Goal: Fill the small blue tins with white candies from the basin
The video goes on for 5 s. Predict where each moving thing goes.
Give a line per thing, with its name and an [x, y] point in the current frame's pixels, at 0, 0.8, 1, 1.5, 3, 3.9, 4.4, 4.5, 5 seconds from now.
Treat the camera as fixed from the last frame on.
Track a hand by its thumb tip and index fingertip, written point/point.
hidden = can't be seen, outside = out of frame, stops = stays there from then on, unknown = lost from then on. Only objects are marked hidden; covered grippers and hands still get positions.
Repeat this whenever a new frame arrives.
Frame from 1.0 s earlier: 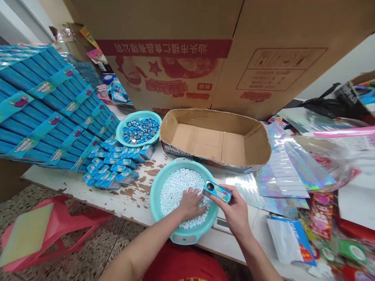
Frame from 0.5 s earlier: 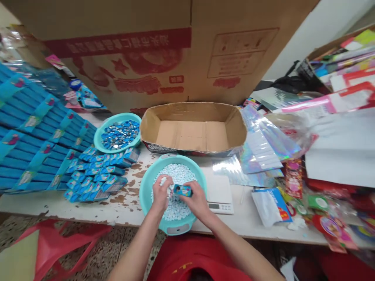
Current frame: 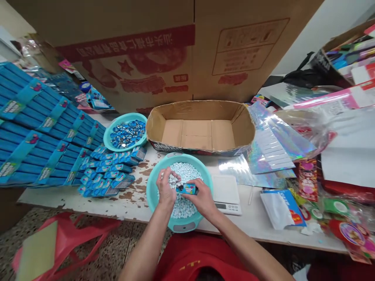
small blue rectangular tin: [186, 189] [185, 191] [185, 188] [183, 190] [229, 186] [229, 187] [204, 196] [195, 195] [129, 198]
left hand: [169, 168]/[170, 175] [168, 167]/[169, 175] [166, 167]/[169, 179] [164, 168]/[168, 181] [178, 196]/[179, 194] [176, 195]/[175, 197] [196, 195]/[201, 192] [185, 199]/[191, 193] [111, 149]/[116, 149]
right hand: [183, 195]/[185, 185] [180, 194]/[182, 184] [180, 194]/[182, 185] [178, 196]/[181, 186] [252, 211]/[253, 209] [230, 193]/[233, 184] [203, 204]/[201, 193] [192, 204]/[191, 192] [127, 203]/[124, 194]

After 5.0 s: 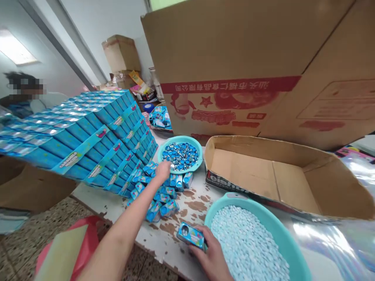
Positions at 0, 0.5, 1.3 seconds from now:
small blue rectangular tin: [191, 235] [180, 224] [176, 226]
left hand: [170, 166]/[173, 166] [174, 165]/[176, 164] [169, 236]/[175, 236]
right hand: [194, 245]/[191, 230] [179, 231]/[183, 218] [172, 234]/[174, 229]

